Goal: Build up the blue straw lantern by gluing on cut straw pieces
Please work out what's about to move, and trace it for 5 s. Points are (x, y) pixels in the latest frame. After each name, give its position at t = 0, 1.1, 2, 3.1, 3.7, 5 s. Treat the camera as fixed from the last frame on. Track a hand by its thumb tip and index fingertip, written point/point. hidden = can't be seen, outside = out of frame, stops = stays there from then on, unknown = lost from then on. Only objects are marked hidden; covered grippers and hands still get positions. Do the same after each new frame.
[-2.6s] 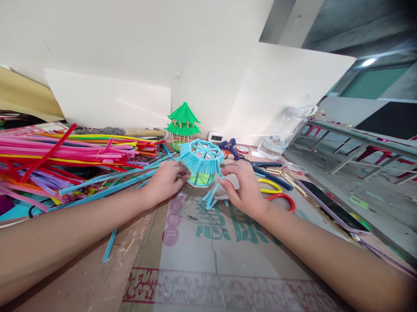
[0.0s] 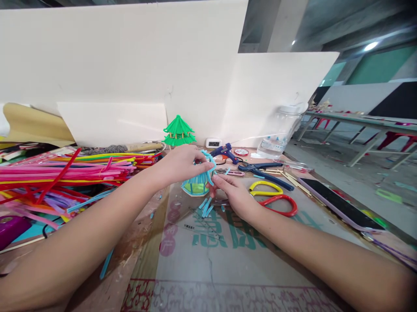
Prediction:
left hand: (213, 165)/(204, 171) (208, 167)/(201, 172) (198, 172)/(195, 170) (207, 168)/(193, 171) (207, 170)/(197, 173) (175, 150)/(164, 165)
right hand: (211, 175)/(211, 192) (205, 183)/(206, 197) (203, 180)/(204, 190) (207, 175)/(207, 196) (204, 178)/(207, 192) (219, 170)/(220, 178)

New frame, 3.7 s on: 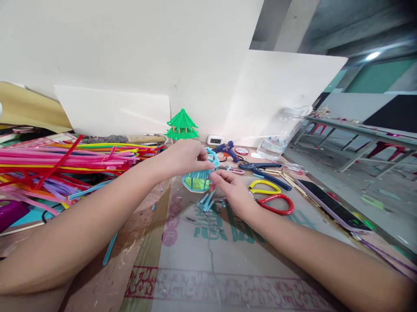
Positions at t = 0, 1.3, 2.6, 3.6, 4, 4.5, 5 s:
blue straw lantern: (199, 173) (199, 166) (199, 165) (202, 168) (204, 169) (202, 172) (197, 163)
long blue straw piece: (212, 193) (216, 189) (214, 190) (235, 208) stops
left hand: (213, 165)/(202, 168) (183, 143)/(171, 158) (186, 176)/(183, 180) (193, 184)/(190, 186) (186, 184)/(187, 185) (192, 186)/(194, 184) (191, 177)/(189, 182)
right hand: (210, 172)/(211, 186) (224, 166)/(223, 174) (212, 182)/(211, 186) (218, 177)/(217, 182) (222, 174)/(214, 173) (224, 174)/(215, 174) (217, 177)/(212, 170)

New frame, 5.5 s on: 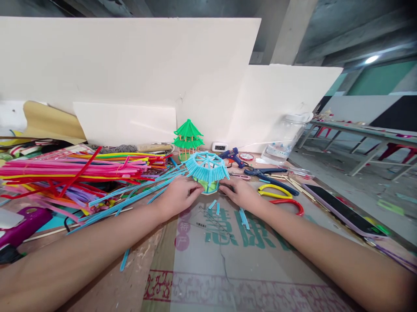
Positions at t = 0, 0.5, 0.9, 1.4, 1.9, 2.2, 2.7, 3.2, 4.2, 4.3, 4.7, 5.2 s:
blue straw lantern: (207, 172) (204, 171) (205, 169) (200, 166) (199, 169) (199, 169) (198, 165) (211, 171) (208, 172) (207, 173) (201, 171) (202, 171)
left hand: (202, 189)/(201, 193) (196, 184)/(192, 189) (195, 180)/(191, 187) (197, 182)/(194, 185) (191, 178)/(192, 184) (192, 183)/(190, 188) (190, 171)/(190, 181) (196, 193)/(194, 193) (199, 188)/(198, 185) (200, 189)/(198, 189) (195, 182)/(191, 189) (194, 182)/(190, 188)
right hand: (220, 187)/(217, 187) (222, 187)/(215, 177) (223, 181)/(218, 176) (222, 183)/(218, 175) (222, 184)/(218, 179) (223, 185)/(219, 181) (225, 181)/(219, 177) (225, 179)/(228, 189) (222, 181)/(223, 191) (221, 182)/(221, 191) (218, 188)/(215, 188) (230, 178)/(226, 179)

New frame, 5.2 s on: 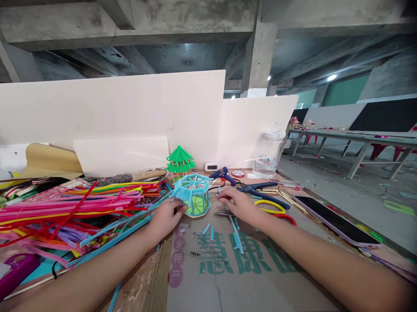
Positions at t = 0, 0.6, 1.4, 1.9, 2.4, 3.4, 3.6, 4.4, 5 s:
dark blue hot glue gun: (222, 174) (222, 174) (222, 174) (222, 174) (222, 174) (224, 168) (232, 163) (236, 181) (230, 192)
right hand: (220, 199)/(218, 200) (234, 234)/(228, 234) (242, 207)/(241, 207) (252, 201)/(246, 199) (228, 184)/(228, 179) (221, 174)/(225, 180) (226, 171)/(230, 179) (226, 188)/(226, 196) (220, 199)/(226, 208)

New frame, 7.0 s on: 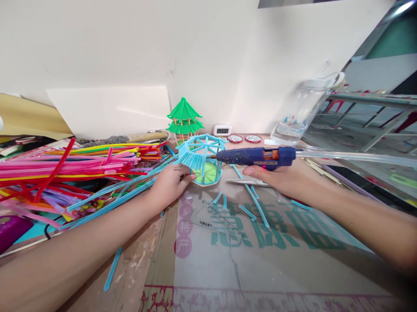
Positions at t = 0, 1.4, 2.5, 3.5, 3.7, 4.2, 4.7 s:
right hand: (238, 166)/(231, 158) (238, 173)/(246, 171) (235, 176)/(239, 170) (236, 176)/(241, 170) (237, 177)/(242, 172) (239, 172)/(243, 167) (238, 170)/(242, 167)

